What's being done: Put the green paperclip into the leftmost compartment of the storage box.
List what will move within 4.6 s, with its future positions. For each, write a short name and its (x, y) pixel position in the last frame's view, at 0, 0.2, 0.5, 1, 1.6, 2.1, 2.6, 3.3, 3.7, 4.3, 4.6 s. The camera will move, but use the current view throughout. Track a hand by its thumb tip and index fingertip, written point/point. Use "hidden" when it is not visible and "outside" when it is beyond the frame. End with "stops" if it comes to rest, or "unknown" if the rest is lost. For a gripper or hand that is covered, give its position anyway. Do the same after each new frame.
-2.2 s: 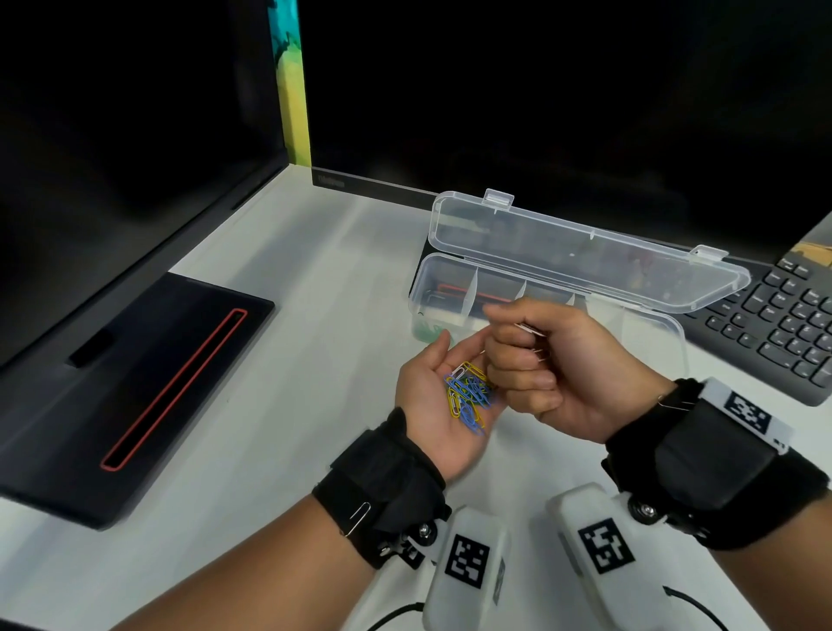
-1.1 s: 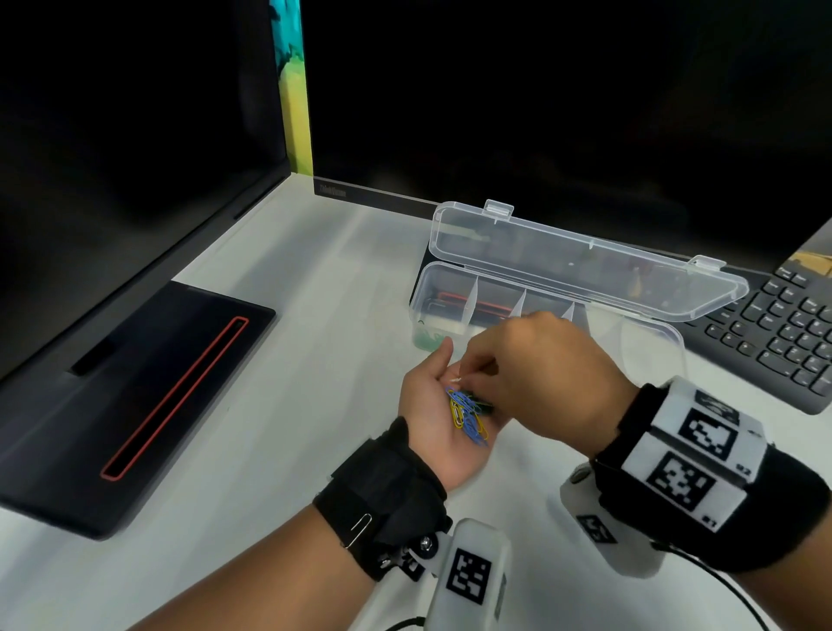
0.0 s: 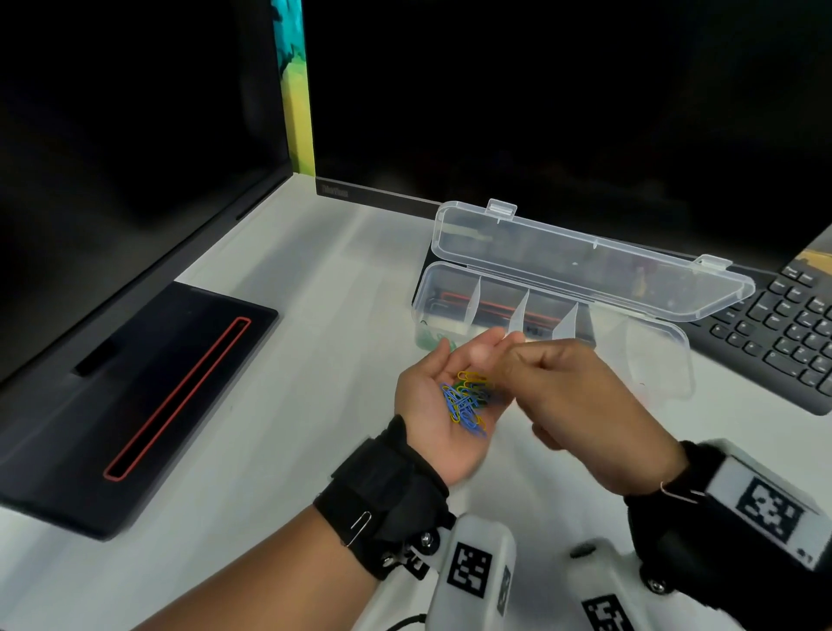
bunch of colored paperclips including green ones: (465, 401) (461, 400) (466, 393) (455, 390) (457, 376) (471, 391) (484, 408) (463, 396) stops
white paperclips: hidden hidden hidden hidden hidden (533, 391) (653, 430) (591, 299) hidden hidden hidden
left hand: (454, 343)/(505, 339) (453, 345)/(508, 343) (455, 351)/(508, 345) (450, 347)/(502, 342) (450, 347)/(500, 338) (465, 351)/(513, 351) (494, 365)/(542, 379) (465, 353)/(514, 361) stops
right hand: (477, 351)/(523, 411) (450, 432)/(456, 405) (455, 402)/(446, 384) (465, 391)/(455, 389) (469, 376)/(471, 378) (525, 402)/(554, 410) (640, 395)/(671, 409) (572, 250)/(609, 282) (551, 259)/(591, 290) (554, 254)/(573, 293) (560, 256)/(554, 294)

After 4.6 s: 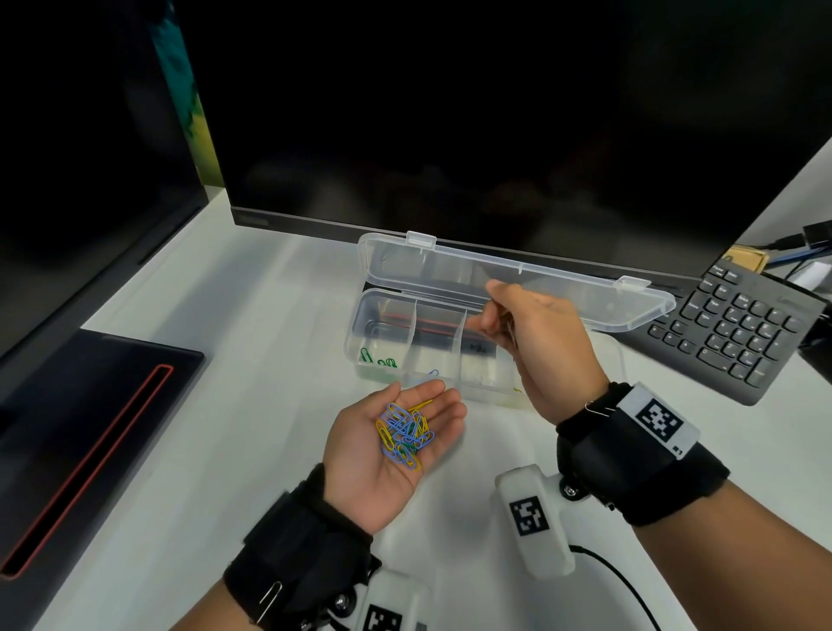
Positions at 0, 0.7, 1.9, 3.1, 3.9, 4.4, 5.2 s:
bunch of colored paperclips including green ones: (404, 432) (404, 433) (402, 427) (406, 434) (406, 437) (405, 433) (386, 422)
bunch of yellow paperclips: hidden hidden (503, 396) (453, 391) (473, 389) (488, 387) hidden
single blue paperclip: hidden hidden (421, 446) (440, 514) stops
left hand: (407, 384)/(452, 393) (408, 384)/(452, 392) (390, 378)/(438, 372) (394, 381)/(442, 374) (398, 386)/(443, 378) (398, 379)/(447, 375) (376, 367)/(422, 355)
right hand: (489, 281)/(483, 323) (495, 281)/(474, 318) (496, 366)/(484, 374) (459, 394)/(465, 398) (419, 426)/(421, 423) (475, 379)/(499, 379) (399, 451)/(399, 445)

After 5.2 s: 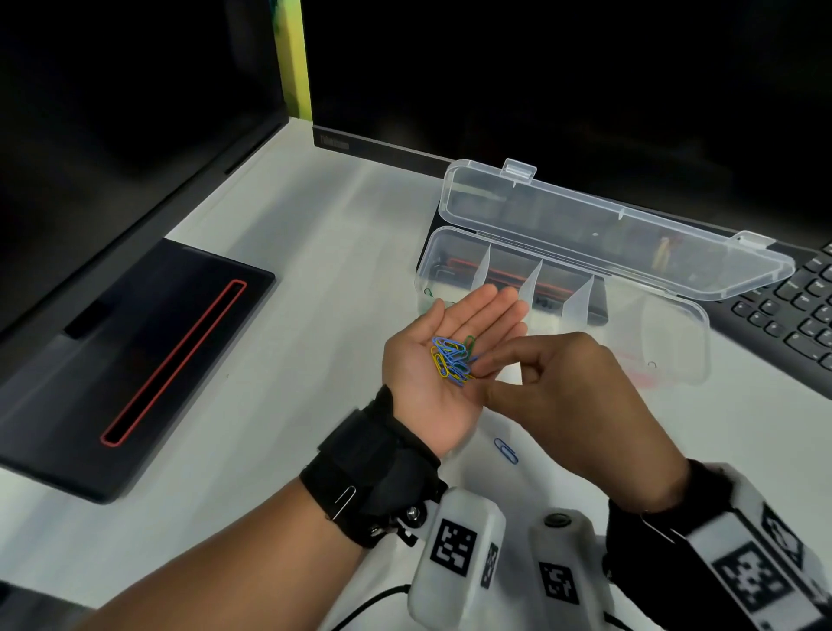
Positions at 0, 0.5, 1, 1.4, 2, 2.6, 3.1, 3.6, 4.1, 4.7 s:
bunch of colored paperclips including green ones: (451, 359) (456, 368) (457, 366) (460, 368) (458, 370) (447, 363) (460, 372) stops
bunch of yellow paperclips: hidden hidden (477, 353) (501, 325) hidden hidden (552, 370) hidden hidden (470, 339)
left hand: (447, 305)/(497, 297) (452, 314)/(502, 309) stops
right hand: (469, 385)/(470, 380) (465, 396)/(480, 400) (485, 363)/(493, 384) (506, 342)/(523, 365) (473, 337)/(444, 349) (461, 371)/(446, 378) (534, 314)/(559, 350) (455, 361)/(437, 354) (462, 354)/(468, 359) (479, 336)/(472, 345)

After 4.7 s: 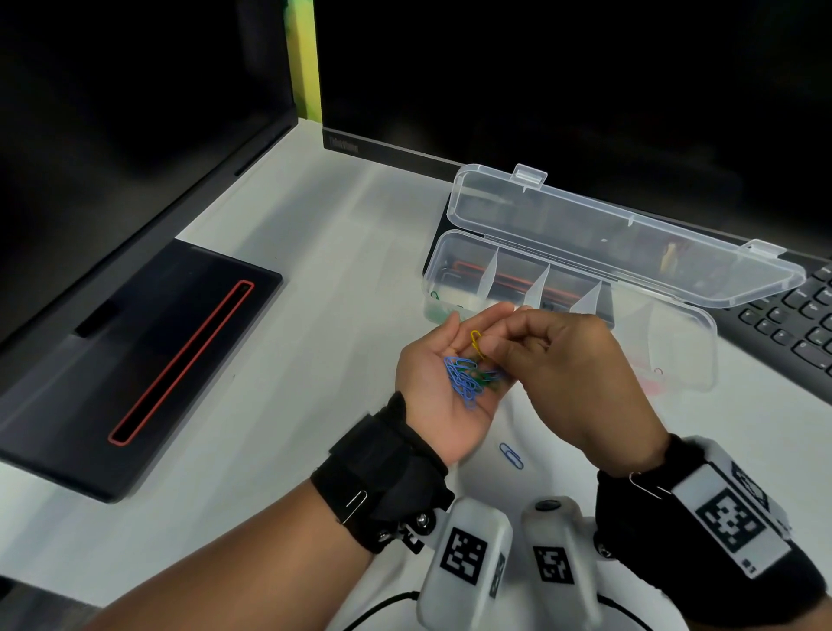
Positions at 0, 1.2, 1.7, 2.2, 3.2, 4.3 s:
bunch of colored paperclips including green ones: (467, 379) (487, 406) (485, 404) (471, 391) stops
bunch of yellow paperclips: (477, 343) hidden (631, 304) hidden hidden hidden
left hand: (461, 319)/(511, 316) (507, 348)/(561, 364) (502, 346)/(556, 360) (487, 333)/(539, 344) (472, 326)/(524, 329) (480, 331)/(533, 333)
right hand: (486, 340)/(479, 350) (683, 258)/(704, 299) (642, 257)/(628, 285) (557, 384)/(557, 405) (568, 370)/(550, 383) (605, 373)/(632, 367)

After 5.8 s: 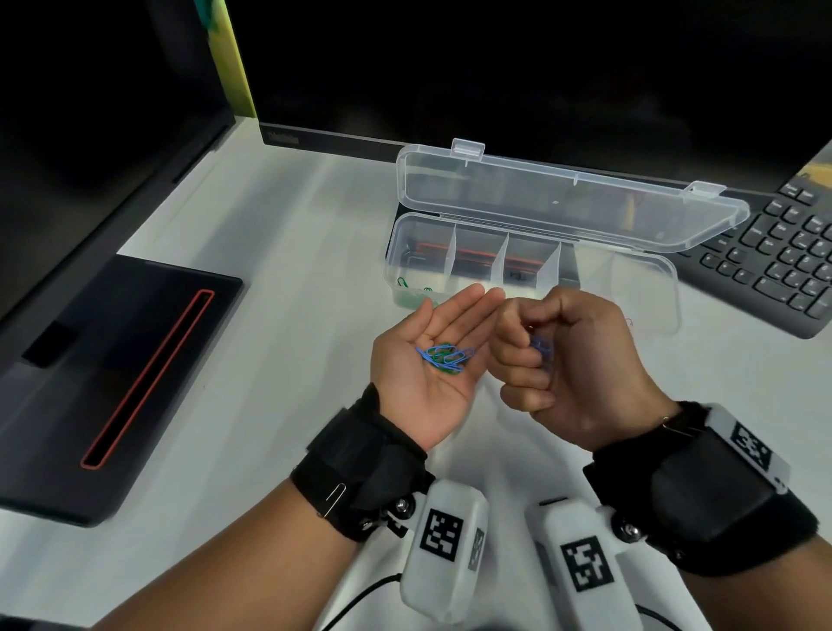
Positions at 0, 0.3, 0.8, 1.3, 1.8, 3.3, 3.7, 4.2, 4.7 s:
bunch of blue paperclips: (541, 347) (544, 344) (548, 338) (553, 332) hidden hidden (551, 342) (545, 339) (567, 338)
right hand: (524, 312)/(536, 342) (454, 345)/(465, 354) (463, 369)/(465, 374) (532, 328)/(540, 343) (448, 364)/(439, 359) (430, 358)/(407, 349) (530, 310)/(544, 319) (531, 304)/(517, 321) (450, 357)/(442, 354)

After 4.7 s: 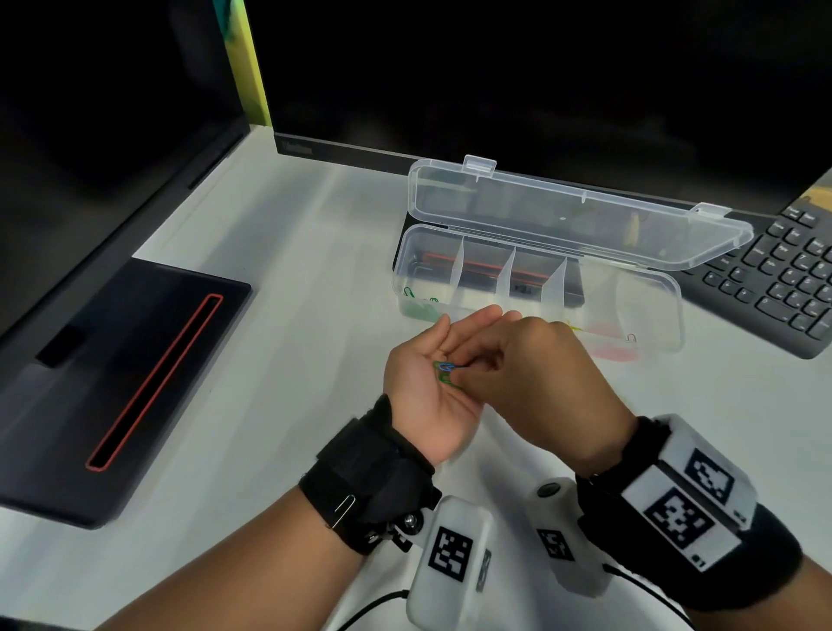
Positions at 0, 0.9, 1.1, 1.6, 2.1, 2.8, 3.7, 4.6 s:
bunch of colored paperclips including green ones: (445, 373) (461, 387) (455, 380) (427, 365) stops
bunch of blue paperclips: (572, 352) (608, 351) (593, 357) (503, 318) (421, 284) (421, 284) hidden (430, 270)
left hand: (448, 323)/(496, 321) (474, 335)/(526, 346) (466, 328)/(516, 339) (430, 312)/(474, 316) (432, 313)/(474, 315) (433, 312)/(477, 315) (427, 315)/(474, 320) (426, 311)/(470, 316)
right hand: (456, 368)/(448, 365) (599, 330)/(609, 336) (583, 323)/(586, 322) (410, 181)/(457, 214) (396, 182)/(413, 243) (427, 164)/(440, 237) (427, 263)/(432, 269) (439, 267)/(433, 257)

